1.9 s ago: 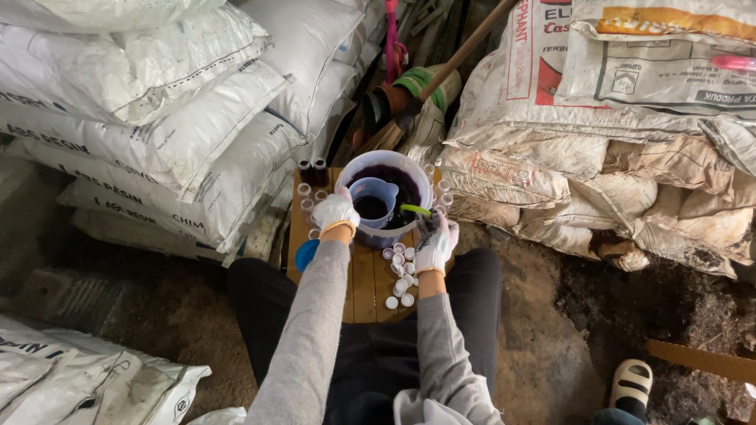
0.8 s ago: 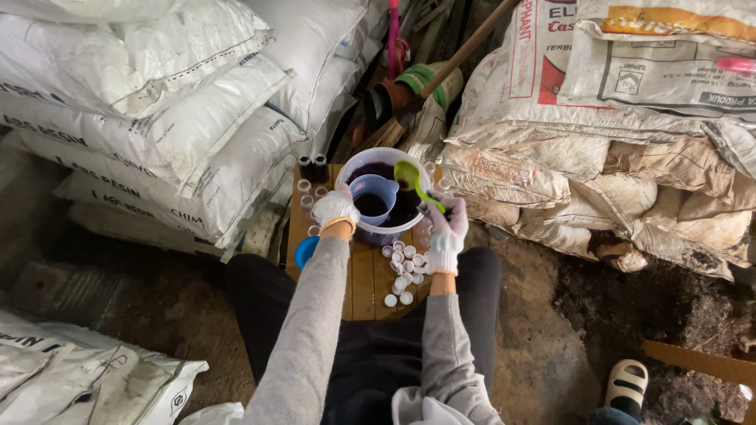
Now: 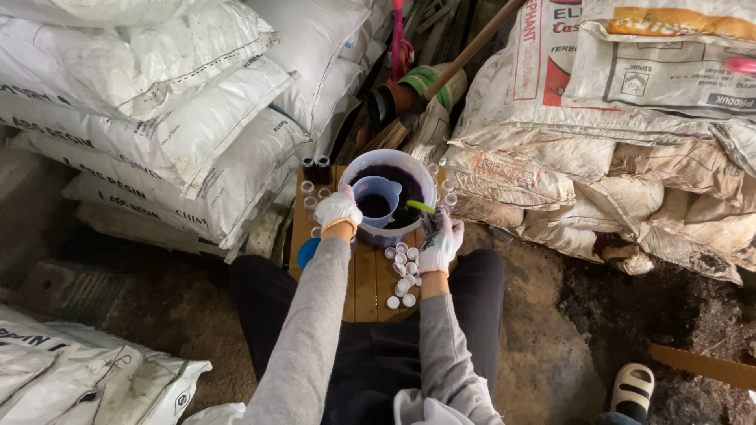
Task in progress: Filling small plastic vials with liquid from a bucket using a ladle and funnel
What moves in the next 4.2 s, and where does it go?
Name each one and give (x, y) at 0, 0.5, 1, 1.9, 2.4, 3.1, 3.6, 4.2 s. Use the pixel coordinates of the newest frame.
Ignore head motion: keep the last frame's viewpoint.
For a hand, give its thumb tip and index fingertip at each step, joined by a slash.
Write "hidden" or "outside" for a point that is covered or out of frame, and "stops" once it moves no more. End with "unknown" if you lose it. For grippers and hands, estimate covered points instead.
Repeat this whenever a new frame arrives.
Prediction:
green plastic ladle: (417, 205) (420, 170) (422, 166) (422, 193) (429, 181) (415, 179) (411, 174) (408, 170)
right hand: (442, 208)/(447, 222) (456, 200)/(465, 214) (447, 200)/(456, 210) (450, 202)/(453, 212) (472, 198)/(475, 213) (454, 191)/(464, 209) (456, 200)/(469, 219) (448, 212)/(462, 226)

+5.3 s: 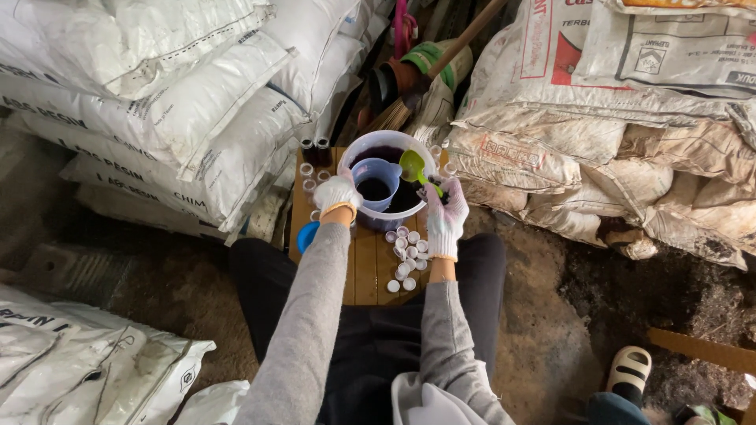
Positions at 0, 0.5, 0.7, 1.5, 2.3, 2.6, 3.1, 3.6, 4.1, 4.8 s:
green plastic ladle: (419, 174) (423, 178) (426, 171) (417, 153) (416, 134) (426, 133) (431, 172) (418, 184) (417, 193) (409, 148)
left hand: (352, 167)/(340, 180) (354, 192)/(342, 177) (355, 196)/(343, 177) (352, 191)/(342, 170) (353, 194)/(341, 172) (352, 195)/(340, 172) (352, 180)/(338, 176) (353, 194)/(340, 176) stops
right hand: (430, 182)/(438, 191) (455, 185)/(459, 195) (464, 182)/(468, 194) (469, 180)/(482, 194) (462, 186)/(484, 191) (482, 199)/(504, 202) (447, 180)/(458, 187) (426, 187)/(432, 197) (440, 199)/(443, 208) (447, 184)/(456, 195)

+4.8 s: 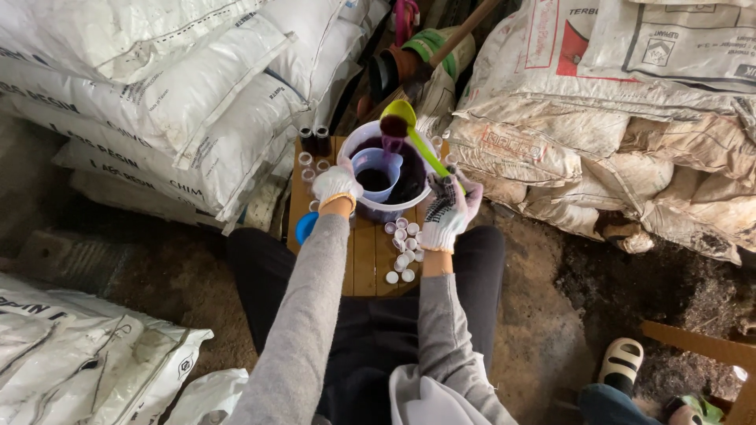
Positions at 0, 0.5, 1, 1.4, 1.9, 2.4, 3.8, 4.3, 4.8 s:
green plastic ladle: (413, 137) (425, 131) (417, 167) (419, 179) (423, 166) (422, 147) (422, 143) (419, 166) (417, 190)
right hand: (451, 174)/(460, 185) (450, 175)/(459, 186) (433, 179)/(439, 188) (428, 179)/(434, 188) (457, 177)/(463, 191) (468, 172)/(475, 185) (452, 174)/(458, 183) (429, 178)/(433, 186) (440, 189)/(443, 197)

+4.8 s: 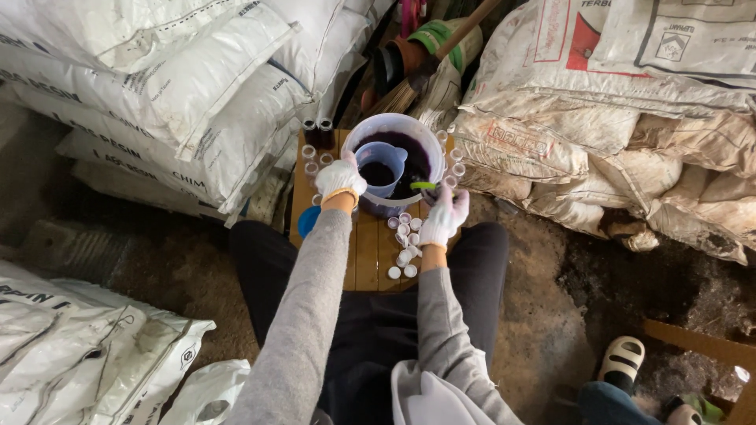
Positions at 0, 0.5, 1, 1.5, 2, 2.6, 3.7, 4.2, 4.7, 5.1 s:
green plastic ladle: (422, 185) (420, 157) (427, 143) (423, 155) (429, 181) (429, 159) (429, 162) (436, 166) (438, 144) (432, 141)
left hand: (358, 173)/(344, 156) (356, 174)/(344, 155) (356, 178)/(344, 158) (358, 178)/(344, 162) (358, 174)/(344, 156) (355, 176)/(343, 157) (359, 177)/(343, 163) (354, 180)/(343, 164) (358, 178)/(343, 165) (359, 153)/(343, 169)
right hand: (445, 185)/(447, 192) (454, 179)/(457, 193) (455, 174)/(461, 185) (431, 174)/(435, 185) (445, 177)/(446, 182) (469, 175)/(473, 183) (450, 173)/(456, 179) (484, 175)/(487, 188) (492, 167)/(498, 178) (479, 169)/(487, 178)

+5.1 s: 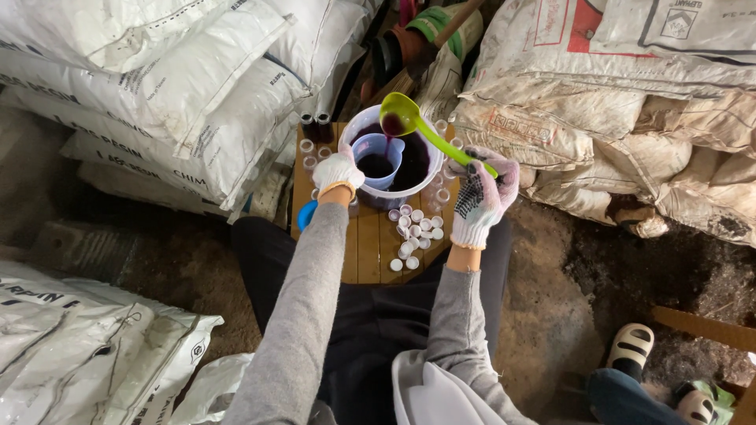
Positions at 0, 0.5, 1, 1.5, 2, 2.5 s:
green plastic ladle: (426, 131) (414, 137) (420, 152) (417, 165) (426, 189) (415, 242)
pale blue measuring cup: (377, 159) (385, 160) (384, 158) (385, 163) (392, 186) (393, 243)
left hand: (355, 146)/(340, 162) (354, 171)/(352, 152) (359, 163)/(350, 142) (361, 167)/(351, 144) (368, 192)/(351, 173) (364, 255)/(363, 242)
right hand: (475, 158)/(484, 166) (454, 173)/(463, 182) (456, 183)/(468, 190) (437, 195)/(449, 201) (456, 206)/(468, 211) (428, 234)/(436, 236)

